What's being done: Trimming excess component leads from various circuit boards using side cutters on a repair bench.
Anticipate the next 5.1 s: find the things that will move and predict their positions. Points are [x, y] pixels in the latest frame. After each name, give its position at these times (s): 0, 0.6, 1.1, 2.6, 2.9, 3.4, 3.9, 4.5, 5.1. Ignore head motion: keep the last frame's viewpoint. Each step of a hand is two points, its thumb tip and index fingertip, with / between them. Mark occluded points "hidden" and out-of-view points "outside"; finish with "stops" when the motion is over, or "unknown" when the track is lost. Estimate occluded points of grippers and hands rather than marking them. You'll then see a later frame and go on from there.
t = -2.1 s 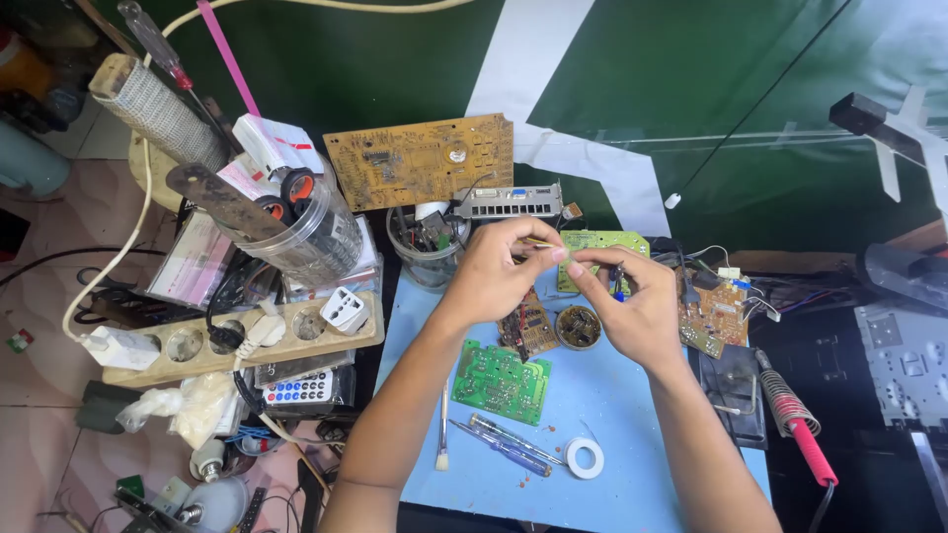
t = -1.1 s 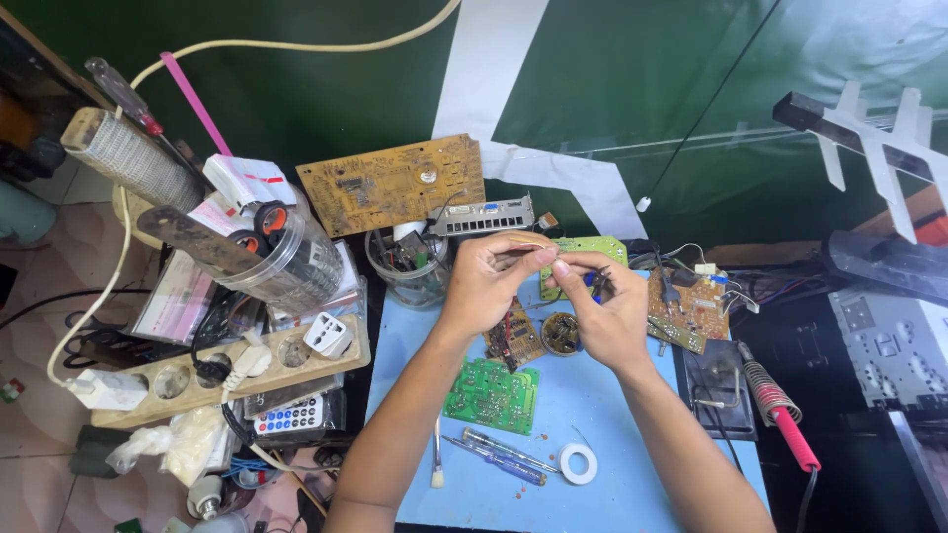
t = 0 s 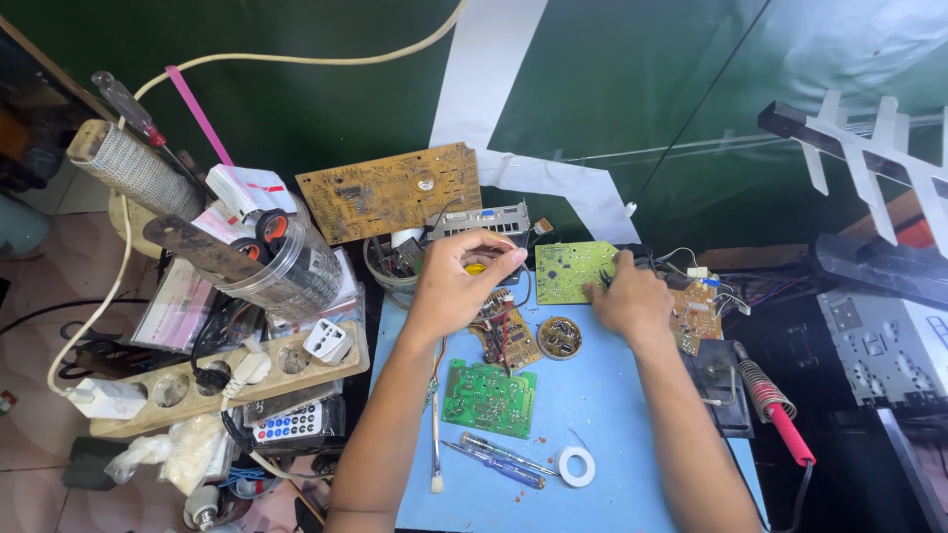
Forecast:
blue-handled side cutters: [607, 281] [632, 305] [663, 310] [737, 300] [734, 314] [570, 305] [578, 296] [569, 294] [586, 295]
yellow-green circuit board: [575, 272] [572, 263] [586, 276] [615, 298] [615, 311] [642, 296] stops
thin multicoloured wires: [504, 253] [496, 252] [514, 271] [504, 272] [503, 268] [523, 272] [526, 267] [521, 262] [541, 260]
left hand: [521, 257]/[519, 253] [515, 255]/[514, 254] [538, 279]/[537, 274] [524, 279]/[530, 275] [521, 271]/[527, 268] [534, 274]/[533, 267] [527, 263]/[530, 259] [520, 253]/[525, 256] [546, 259]/[545, 255]
right hand: [593, 288]/[620, 263] [613, 256]/[612, 240] [638, 258]/[631, 244] [663, 257]/[669, 258] [657, 278]/[666, 270] [520, 298]/[528, 280] [531, 277]/[535, 278] [534, 271]/[534, 269] [540, 264]/[553, 269]

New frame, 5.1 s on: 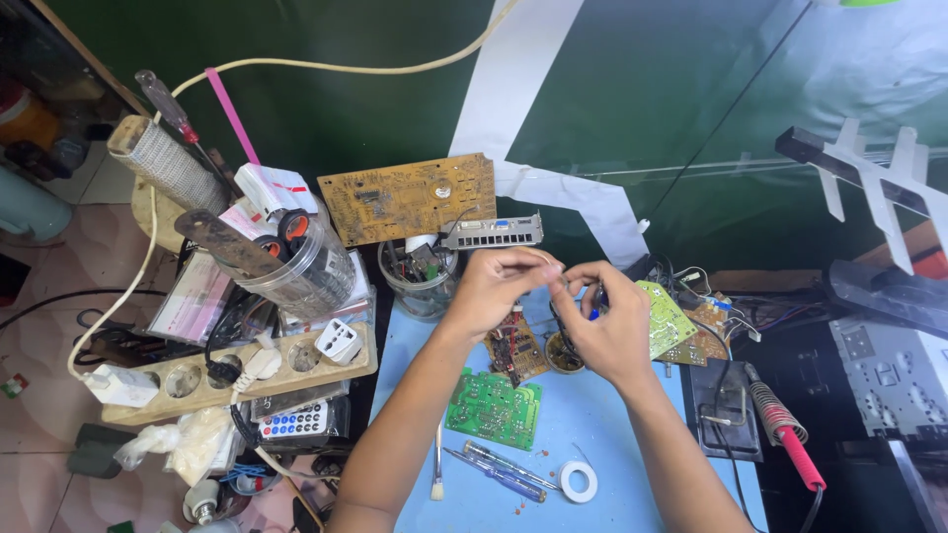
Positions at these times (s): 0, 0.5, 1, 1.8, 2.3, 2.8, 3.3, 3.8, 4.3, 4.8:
blue-handled side cutters: [597, 308] [613, 388] [601, 326] [586, 331] [590, 333] [601, 342] [601, 333] stops
small brown circuit board with red wires: [514, 348] [514, 348] [514, 348] [529, 358] [530, 358] [530, 357] [530, 357] hidden hidden hidden
thin multicoloured wires: [554, 271] [562, 289] [578, 291] [592, 312] [591, 307] [594, 306] [598, 301] [602, 297] [602, 294] [606, 291]
left hand: [559, 270]/[558, 267] [564, 304]/[570, 280] [570, 315]/[560, 286] [567, 337]/[569, 299] [566, 332]/[570, 323] [568, 327]/[572, 324] [569, 324]/[576, 315] [572, 317]/[578, 313] [573, 315]/[580, 307] [574, 304]/[583, 302]
right hand: [553, 275]/[566, 281] [571, 304]/[570, 308] [568, 334]/[582, 329] [566, 362]/[572, 346] [558, 353]/[576, 349] [546, 357]/[570, 354] [551, 355]/[568, 356] [555, 351]/[564, 349] [557, 352]/[559, 355] [554, 342]/[562, 342]

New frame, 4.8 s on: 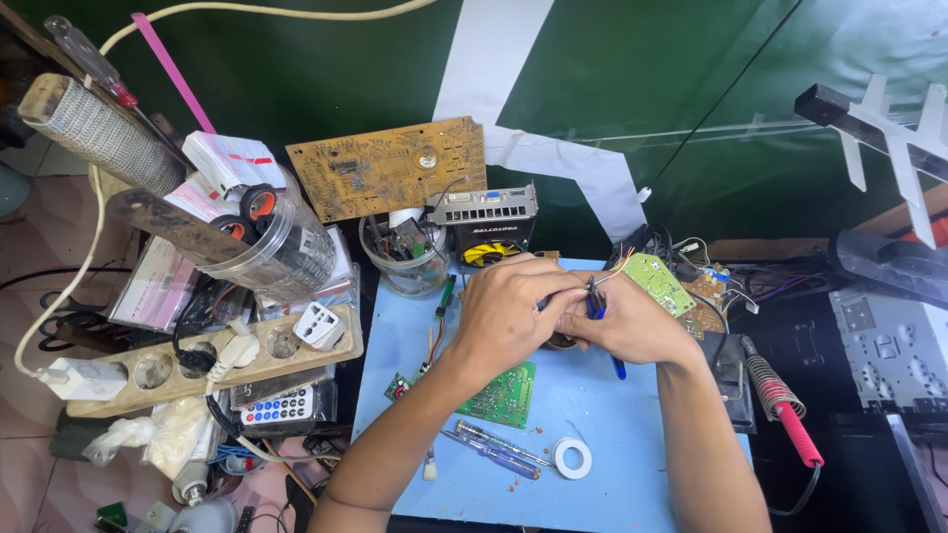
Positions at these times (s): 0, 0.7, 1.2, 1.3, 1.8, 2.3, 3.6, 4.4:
thin multicoloured wires: [607, 272] [607, 270] [605, 268] [605, 267] [602, 270] [596, 280] [591, 278] [580, 278]
left hand: [572, 287]/[582, 286] [575, 286]/[578, 285] [575, 282]/[578, 285] [573, 282]/[579, 283] [568, 279]/[577, 284] [565, 291]/[575, 307] [557, 288]/[566, 279] [550, 283]/[561, 276]
right hand: [550, 326]/[558, 326] [549, 322]/[565, 328] [541, 311]/[563, 327] [550, 318]/[557, 321] [548, 312]/[548, 271] [543, 334]/[537, 302] [545, 313]/[539, 301] [549, 308]/[535, 291]

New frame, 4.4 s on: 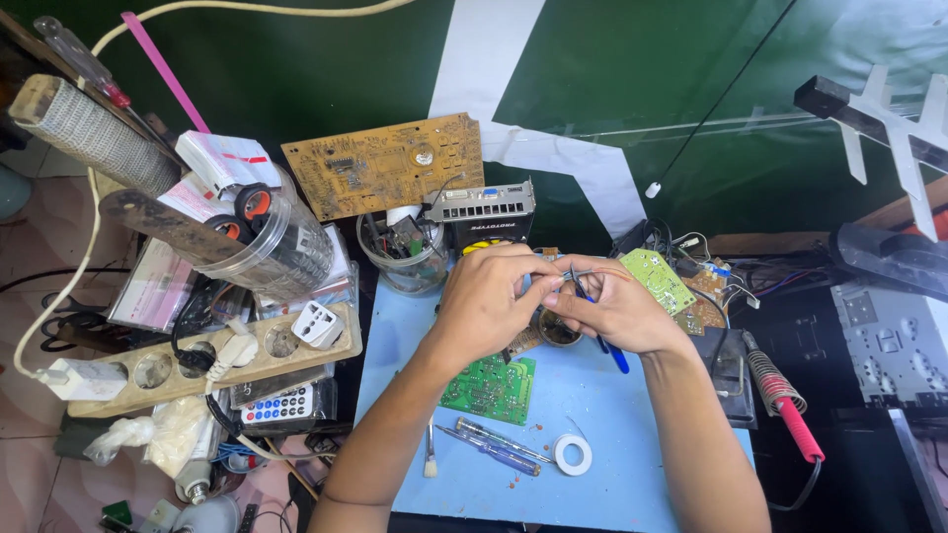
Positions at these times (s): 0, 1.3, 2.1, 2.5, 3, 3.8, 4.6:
blue-handled side cutters: [591, 308] [627, 307] [627, 304] [630, 299] stops
yellow-green circuit board: [655, 281] [604, 313] stops
thin multicoloured wires: [578, 274] [584, 278] [582, 263] stops
left hand: [547, 279]/[558, 272] [551, 284]/[559, 295] [561, 266]/[571, 265] [571, 264]/[574, 257] [570, 265]/[573, 268] [567, 276]/[574, 281] [564, 259]/[570, 267]
right hand: [546, 304]/[532, 288] [578, 285]/[572, 274] [583, 262]/[582, 256] [588, 250]/[589, 250] [585, 258]/[585, 253] [579, 268]/[591, 258] [579, 260]/[589, 251]

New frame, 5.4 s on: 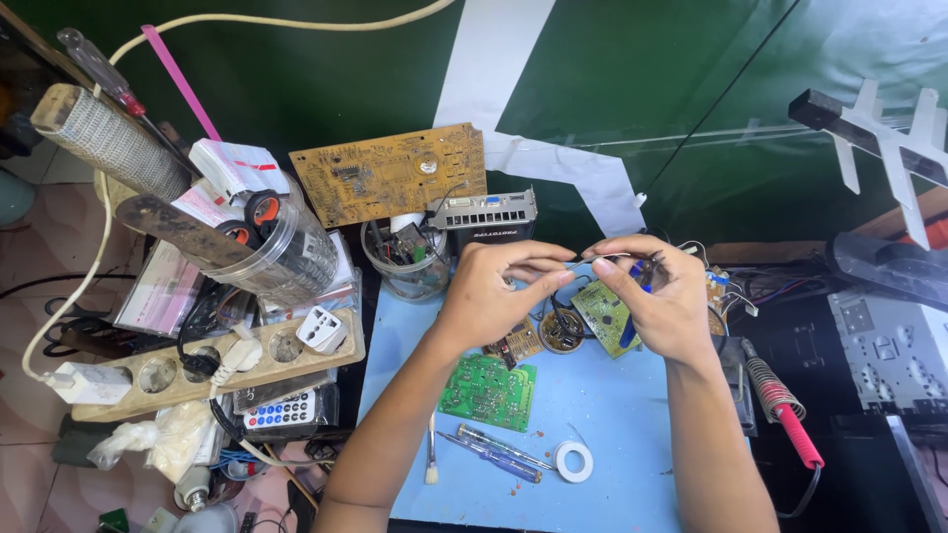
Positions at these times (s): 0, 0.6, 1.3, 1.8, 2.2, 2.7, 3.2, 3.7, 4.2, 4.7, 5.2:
blue-handled side cutters: [637, 299] [630, 301] [628, 301] [612, 308] [615, 309] [612, 309] stops
yellow-green circuit board: [606, 312] [602, 320] [602, 319] [657, 290] stops
thin multicoloured wires: [585, 262] [579, 257] [587, 257] [565, 280] [561, 278] [558, 278] [553, 266] [557, 264] [551, 267] [552, 257] [555, 261]
left hand: [566, 277]/[572, 257] [571, 283]/[553, 268] [578, 294]/[574, 263] [562, 278]/[566, 270] [564, 271]/[563, 262] [559, 272]/[557, 262] [549, 258]/[546, 252] [554, 260]/[549, 247] [557, 276]/[557, 266] [551, 256]/[556, 254] [554, 261]/[559, 256]
right hand: [589, 258]/[593, 244] [577, 284]/[578, 264] [579, 278]/[577, 277] [557, 300]/[553, 299] [563, 294]/[553, 290] [561, 295]/[550, 294] [552, 273]/[552, 268] [565, 270]/[557, 271] [559, 274]/[554, 273] [563, 271]/[561, 267] [564, 272]/[562, 272]

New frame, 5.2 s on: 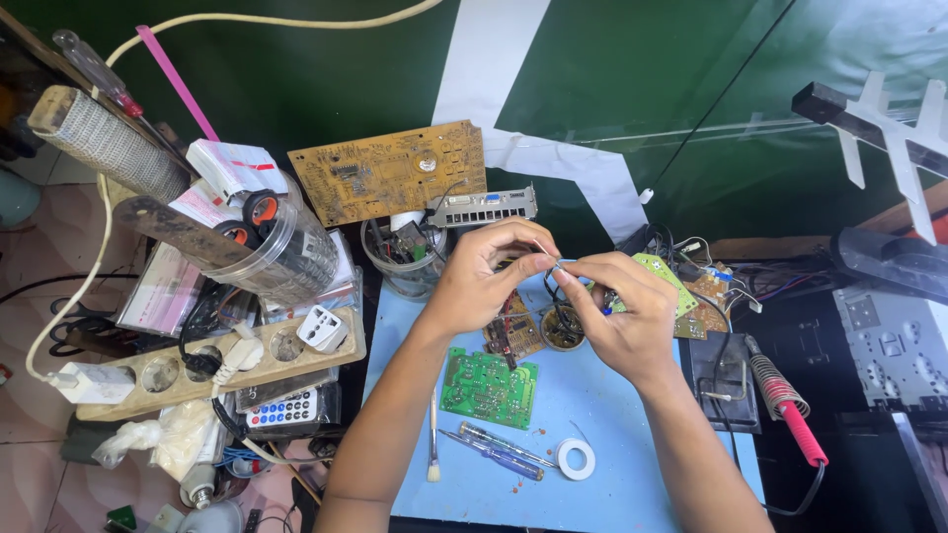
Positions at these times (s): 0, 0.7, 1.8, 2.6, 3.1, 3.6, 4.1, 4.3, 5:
blue-handled side cutters: [606, 309] [607, 303] [605, 290] [614, 296] [610, 300] [671, 304] [757, 314] [769, 315] [738, 303]
yellow-green circuit board: [659, 289] [659, 289] [659, 289] [659, 289] [659, 289] [631, 301] [661, 301] stops
thin multicoloured wires: [554, 258] [548, 250] [551, 237] [561, 258] [549, 256] hidden hidden hidden hidden
left hand: [553, 258]/[558, 253] [559, 256]/[558, 249] [568, 253]/[561, 249] [565, 266]/[566, 255] [539, 245]/[542, 241] [516, 343]/[505, 299] [552, 290]/[544, 281] [582, 257]/[553, 262] [587, 278]/[586, 277]
right hand: [563, 269]/[561, 269] [563, 265]/[560, 260] [565, 253]/[564, 255] [562, 270]/[562, 267] [555, 280]/[565, 252] [626, 248]/[640, 244] [760, 233]/[756, 237] [774, 232]/[767, 237] [735, 228]/[730, 229]

